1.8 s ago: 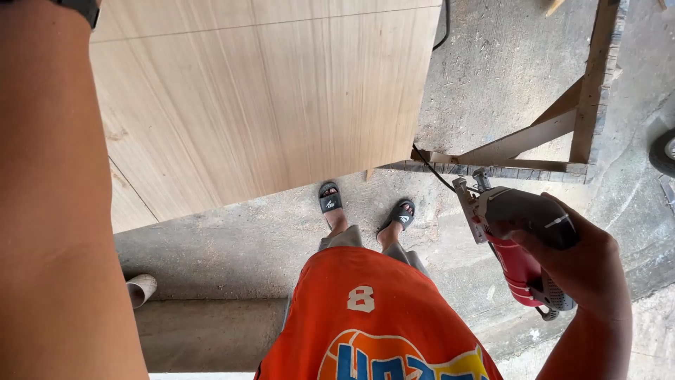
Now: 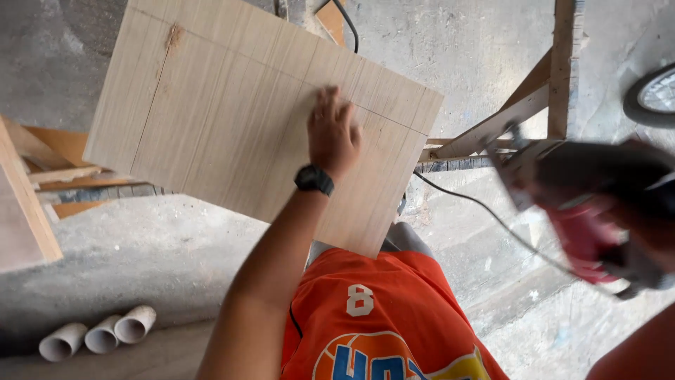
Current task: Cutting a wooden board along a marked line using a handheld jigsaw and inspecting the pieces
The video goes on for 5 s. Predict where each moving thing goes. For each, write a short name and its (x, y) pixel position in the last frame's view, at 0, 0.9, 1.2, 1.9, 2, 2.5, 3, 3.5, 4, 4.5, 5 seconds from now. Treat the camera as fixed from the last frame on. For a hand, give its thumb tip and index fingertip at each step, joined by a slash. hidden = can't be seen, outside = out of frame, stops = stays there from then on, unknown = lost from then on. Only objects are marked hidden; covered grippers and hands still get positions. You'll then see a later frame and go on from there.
red and black jigsaw: hidden hidden (632, 77) (486, 143) (484, 141) (481, 141) (478, 138) (479, 137) (478, 141) stops
marked plywood board: (258, 116) (317, 136) (317, 136) (302, 133) (302, 131) (297, 126) (288, 123) (288, 121) (299, 133) (296, 148) (296, 146)
left hand: (355, 127)/(352, 110) (524, 76)/(537, 36) (398, 110)/(400, 96) (322, 123)/(285, 118) (322, 123)/(286, 119) (322, 124)/(286, 120) (321, 125)/(286, 121) (321, 125)/(286, 121) (325, 125)/(288, 120) (326, 119)/(290, 116) (326, 120)/(292, 115)

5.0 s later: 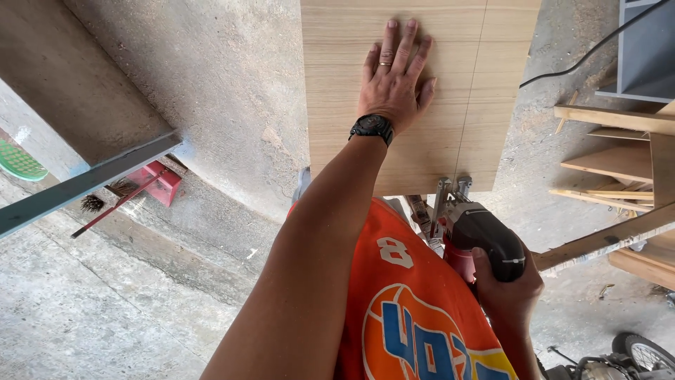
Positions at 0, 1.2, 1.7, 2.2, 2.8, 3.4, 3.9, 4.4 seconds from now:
right hand: (478, 252)/(501, 235) (479, 246)/(502, 232) (475, 255)/(498, 240) (477, 253)/(499, 238) (477, 249)/(503, 234) (479, 243)/(498, 232) (480, 240)/(500, 229) (482, 237)/(501, 227)

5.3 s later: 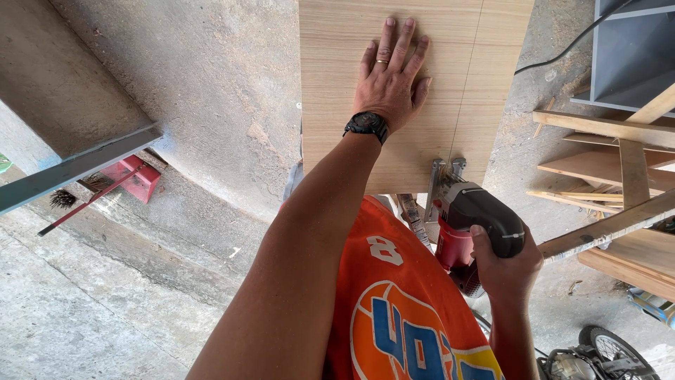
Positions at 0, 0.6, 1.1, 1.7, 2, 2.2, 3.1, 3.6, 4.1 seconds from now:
red and black jigsaw: (472, 218) (473, 215) (473, 210) (473, 205) (474, 202) (474, 200) (474, 194) (474, 191) (475, 188)
right hand: (477, 228)/(495, 220) (478, 223)/(495, 217) (479, 219)/(496, 212) (482, 215)/(498, 207) (482, 211)/(498, 204) (483, 209)/(499, 202) (485, 201)/(503, 194) (486, 197)/(503, 190) (487, 194)/(505, 187)

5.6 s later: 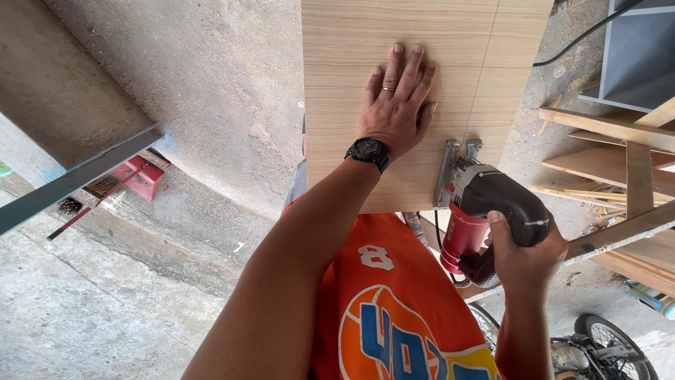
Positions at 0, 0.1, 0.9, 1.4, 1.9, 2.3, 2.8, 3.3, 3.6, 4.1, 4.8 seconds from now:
red and black jigsaw: (483, 208) (483, 208) (484, 202) (484, 199) (487, 197) (490, 197) (498, 201) (513, 203) (516, 208) (517, 203) (518, 214)
marked plywood board: (418, 71) (418, 71) (417, 69) (417, 68) (419, 66) (418, 49) (420, 19) (416, 32) (417, 32) (419, 29) (414, 18)
left hand: (434, 102)/(433, 63) (434, 102)/(433, 62) (433, 102)/(432, 62) (433, 102)/(432, 62) (434, 103)/(434, 62) (433, 105)/(435, 61) (420, 107)/(429, 69) (390, 124)/(401, 94) (384, 126)/(397, 95) (384, 125)/(395, 95) (396, 68)/(396, 54)
right hand: (496, 214)/(512, 205) (496, 214)/(512, 205) (499, 206)/(511, 198) (500, 202)/(511, 195) (500, 201)/(514, 191) (508, 197)/(523, 197) (502, 195)/(527, 181) (515, 199)/(535, 180) (514, 213)/(555, 179) (512, 205)/(554, 178) (520, 207)/(558, 186)

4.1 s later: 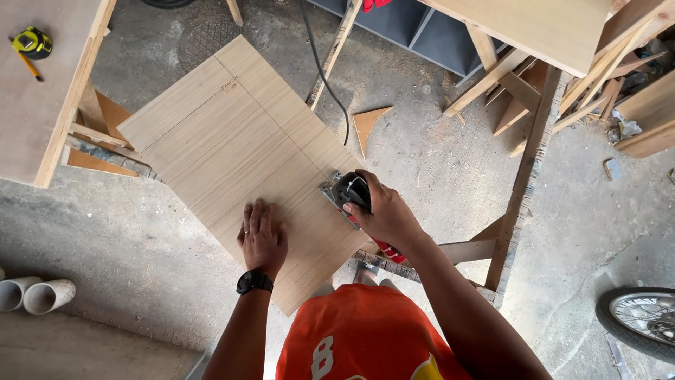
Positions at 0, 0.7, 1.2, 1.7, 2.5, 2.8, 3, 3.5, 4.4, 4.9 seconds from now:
red and black jigsaw: (353, 201) (349, 207) (337, 197) (343, 197) (345, 195) (347, 206) (344, 202) (344, 203) (339, 201) (340, 198)
left hand: (283, 226)/(271, 208) (265, 195)/(259, 189) (267, 166)/(249, 154) stops
right hand: (350, 205)/(357, 171) (342, 203)/(351, 175) (336, 203)/(349, 172) (348, 214)/(360, 178) (348, 212)/(359, 177) (352, 215)/(364, 181) (351, 209)/(359, 177) (349, 205)/(354, 175) (344, 200)/(349, 173) (344, 198)/(350, 170)

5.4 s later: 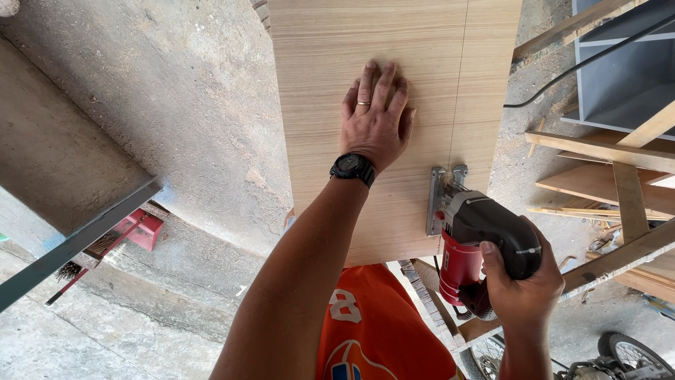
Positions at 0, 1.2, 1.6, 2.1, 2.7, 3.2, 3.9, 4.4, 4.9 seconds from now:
red and black jigsaw: (479, 236) (479, 228) (480, 224) (480, 220) (479, 215) (481, 210) (481, 204) (481, 202) (482, 199)
right hand: (488, 245)/(522, 223) (490, 235)/(524, 213) (492, 231)/(526, 208) (493, 226)/(526, 203) (494, 219)/(525, 196) (495, 214)/(525, 191) (497, 208)/(522, 186) (499, 204)/(526, 181) (499, 199)/(523, 181)

